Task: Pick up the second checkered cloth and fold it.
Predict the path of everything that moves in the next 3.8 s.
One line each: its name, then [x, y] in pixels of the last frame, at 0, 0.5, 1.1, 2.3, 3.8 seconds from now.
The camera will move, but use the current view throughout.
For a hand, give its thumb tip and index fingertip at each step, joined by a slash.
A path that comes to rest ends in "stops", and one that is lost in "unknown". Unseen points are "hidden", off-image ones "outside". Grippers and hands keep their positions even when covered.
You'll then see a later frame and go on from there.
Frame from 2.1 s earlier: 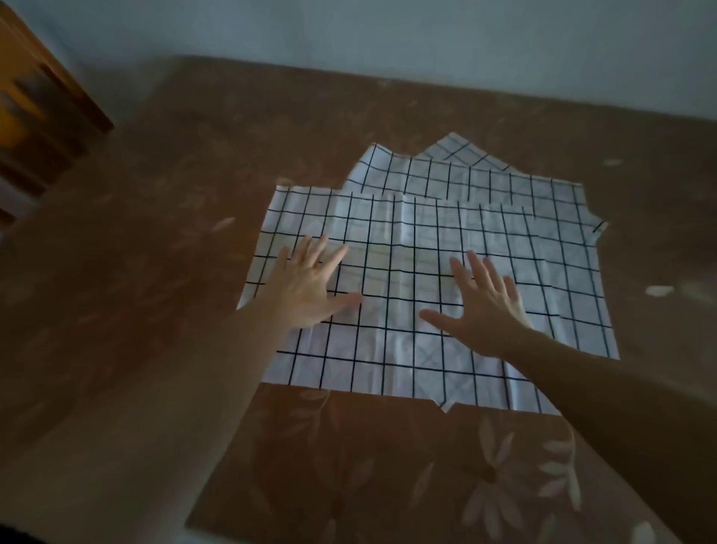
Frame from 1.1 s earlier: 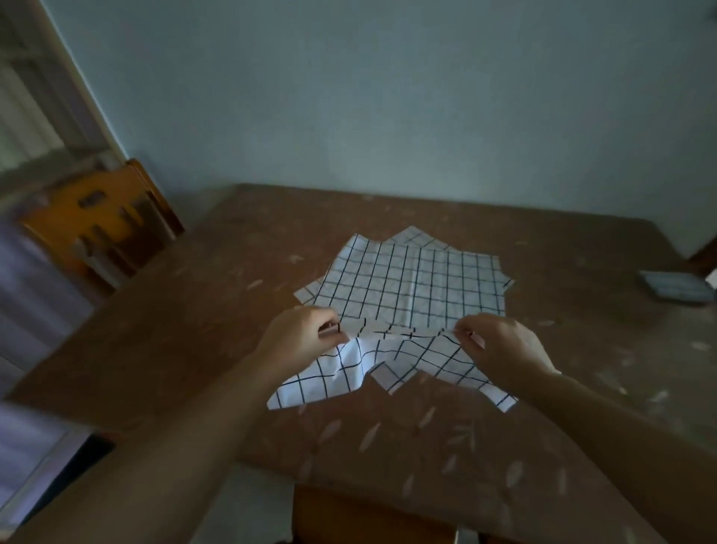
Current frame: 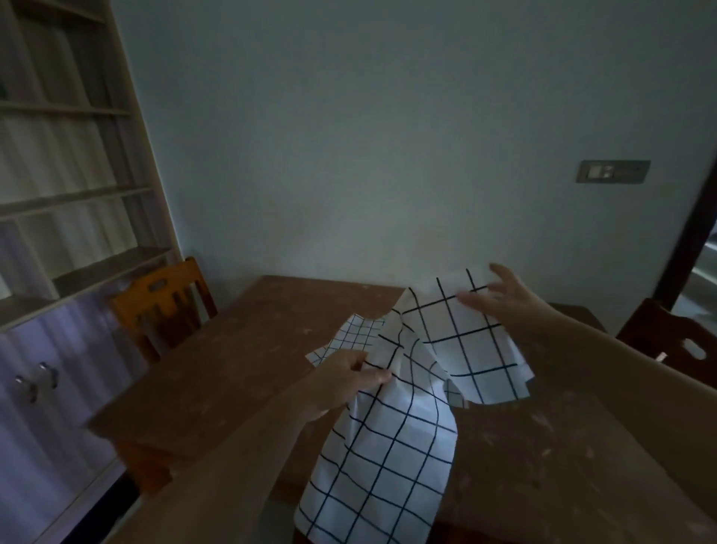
white checkered cloth: [409, 398] [391, 386] [388, 366] [415, 338] [386, 385]
left hand: [391, 372]/[391, 383] [381, 336]/[381, 323] [363, 299]/[376, 304] [383, 343]/[389, 345] [390, 322]/[382, 338]
right hand: [451, 300]/[477, 273] [410, 300]/[432, 308] [448, 277]/[445, 283] [448, 268]/[447, 278] [410, 316]/[408, 322]

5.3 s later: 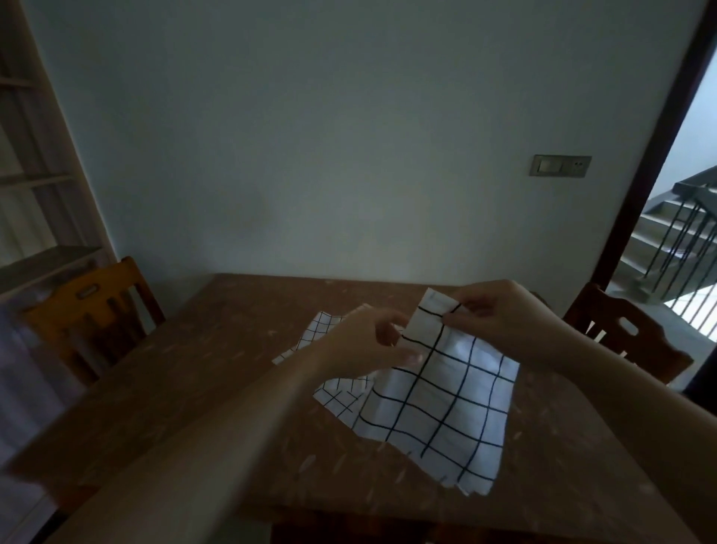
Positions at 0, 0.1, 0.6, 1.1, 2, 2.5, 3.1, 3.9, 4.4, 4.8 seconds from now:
white checkered cloth: [446, 395] [439, 400] [423, 374] [412, 378] [423, 372] [441, 364] [441, 377] [435, 400] [384, 372] [408, 364]
left hand: [426, 354]/[420, 331] [428, 351]/[420, 342] [429, 335]/[427, 325] [411, 333]/[413, 320] [405, 293]/[412, 298] [406, 276]/[387, 305] [444, 285]/[431, 315] [443, 304]/[417, 339] [352, 278]/[372, 293] [345, 266]/[350, 270]
right hand: [441, 319]/[433, 315] [445, 313]/[436, 311] [459, 319]/[457, 313] [432, 333]/[429, 333] [426, 307]/[415, 286] [444, 285]/[443, 280] [443, 298]/[437, 302] [440, 301]/[448, 328] [482, 409]/[474, 382] [503, 328]/[509, 349]

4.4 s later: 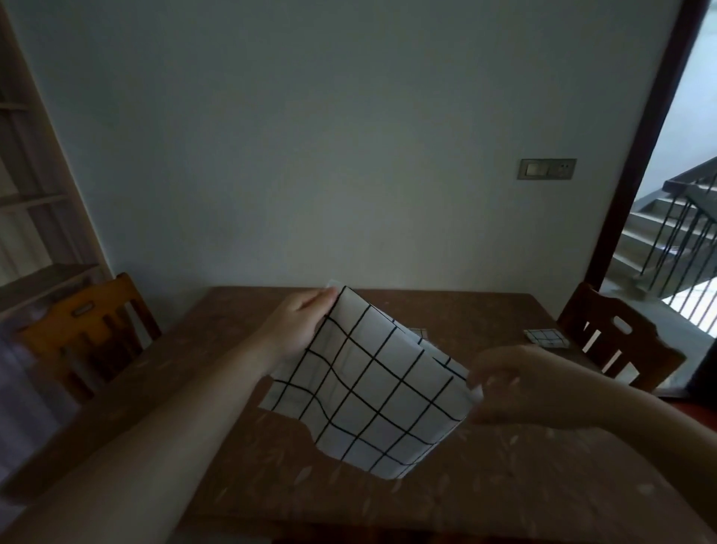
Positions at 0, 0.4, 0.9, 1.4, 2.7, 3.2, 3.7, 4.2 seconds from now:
white checkered cloth: [367, 381] [390, 372] [411, 354] [424, 354] [420, 334] [438, 332] [446, 361] [449, 336]
left hand: [335, 289]/[355, 303] [327, 277]/[335, 281] [334, 273]/[343, 273] [339, 287]/[345, 289] [368, 260]/[383, 268] [388, 318]/[390, 313] [374, 313]/[394, 310] [392, 306]/[397, 303]
right hand: [464, 415]/[457, 388] [479, 334]/[488, 354] [496, 302]/[495, 302] [503, 292]/[503, 291] [465, 307]/[462, 312] [473, 329]/[467, 330] [503, 332]/[498, 342] [508, 315]/[490, 317]

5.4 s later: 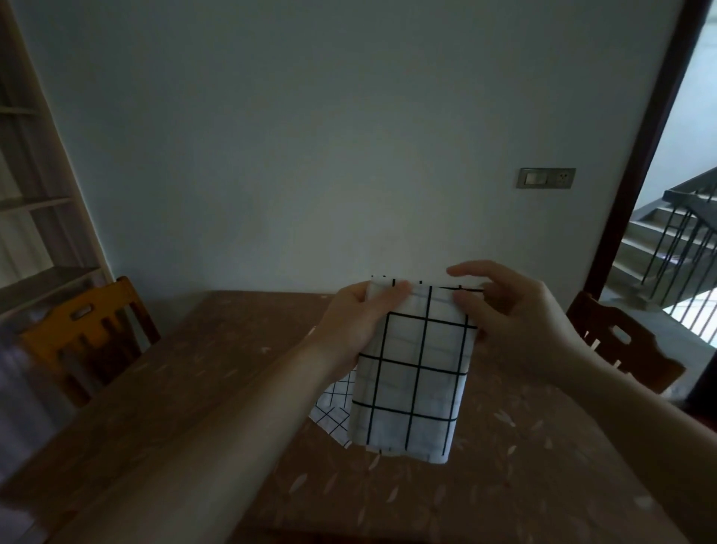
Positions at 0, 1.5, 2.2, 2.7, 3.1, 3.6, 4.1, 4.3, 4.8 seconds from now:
white checkered cloth: [414, 368] [420, 342] [442, 357] [435, 338] [456, 355] [500, 421] [505, 398] [527, 433] [544, 490]
left hand: [409, 284]/[415, 299] [407, 323]/[412, 327] [394, 325]/[409, 323] [401, 324]/[406, 325] [440, 354]/[399, 284] [497, 380]/[494, 391] [481, 386]/[477, 421] [488, 418]/[496, 438] [528, 480]/[526, 509]
right hand: [455, 292]/[446, 276] [441, 347]/[444, 364] [472, 334]/[490, 343] [486, 316]/[465, 315] [484, 320]/[490, 341] [501, 343]/[505, 371] [517, 425]/[509, 424] [553, 437]/[540, 459] [567, 494]/[571, 521]

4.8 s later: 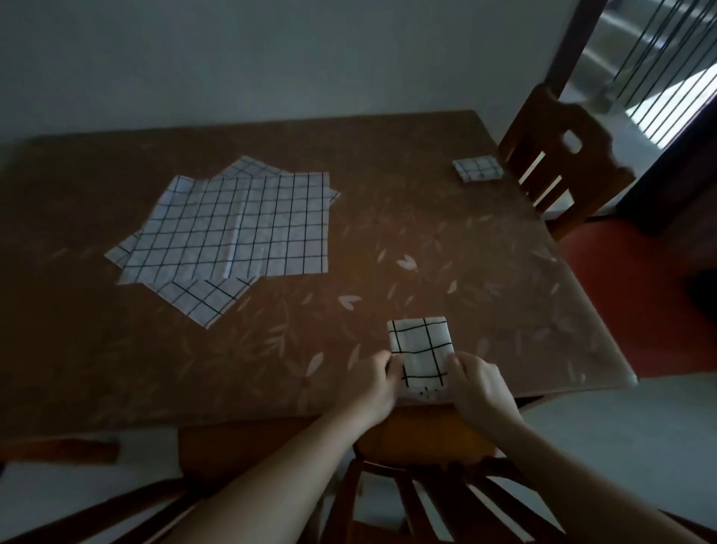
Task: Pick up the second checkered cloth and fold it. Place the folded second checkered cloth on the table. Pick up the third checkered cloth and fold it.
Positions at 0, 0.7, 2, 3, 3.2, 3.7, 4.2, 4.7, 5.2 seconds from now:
white checkered cloth: [233, 227] [233, 227] [233, 227] [223, 244] [211, 256] [58, 270] outside outside outside
left hand: [405, 348]/[396, 380] [403, 360]/[381, 370] [134, 236]/[133, 205] [194, 248]/[196, 238] [182, 252]/[187, 247] [4, 246]/[11, 183] outside outside outside
right hand: [448, 357]/[446, 385] [446, 355]/[457, 383] [212, 231]/[242, 204] [239, 243]/[240, 246] [231, 246]/[230, 249] [60, 216]/[60, 214] outside outside outside

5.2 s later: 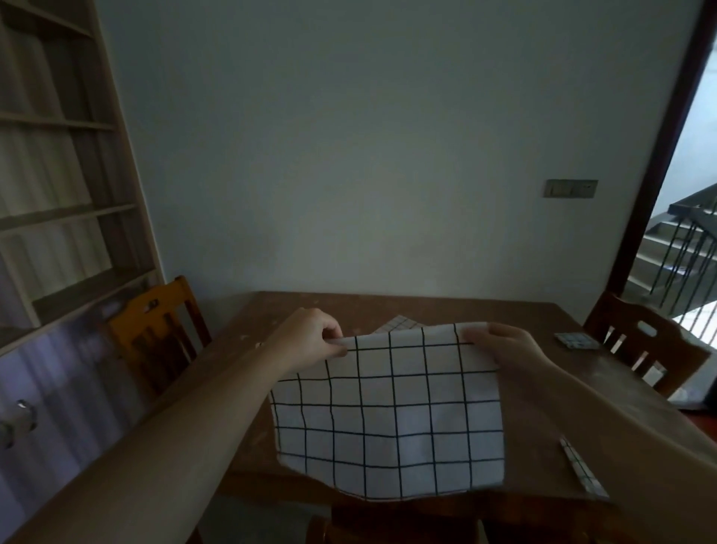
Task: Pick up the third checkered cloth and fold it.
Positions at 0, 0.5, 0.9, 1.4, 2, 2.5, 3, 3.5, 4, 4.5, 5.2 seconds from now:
white checkered cloth: [392, 409] [455, 397] [474, 376] [458, 362] [448, 339] [465, 347] [503, 355] [490, 374] [498, 365] [497, 371] [471, 346]
left hand: [350, 348]/[344, 350] [471, 338]/[460, 321] [467, 309]/[465, 309] [408, 285]/[414, 292] [387, 274]/[391, 274] [402, 286]/[404, 287] [431, 284]/[434, 287] [489, 285]/[497, 305] [451, 338]/[420, 367] [479, 297]/[478, 307] [428, 310]/[409, 311]
right hand: [461, 331]/[459, 336] [458, 311]/[468, 295] [509, 332]/[501, 305] [495, 305]/[501, 310] [488, 263]/[484, 276] [506, 266]/[498, 278] [552, 262]/[538, 286] [477, 274]/[475, 280] [512, 224]/[513, 230] [508, 249]/[515, 243] [510, 309]/[505, 311]

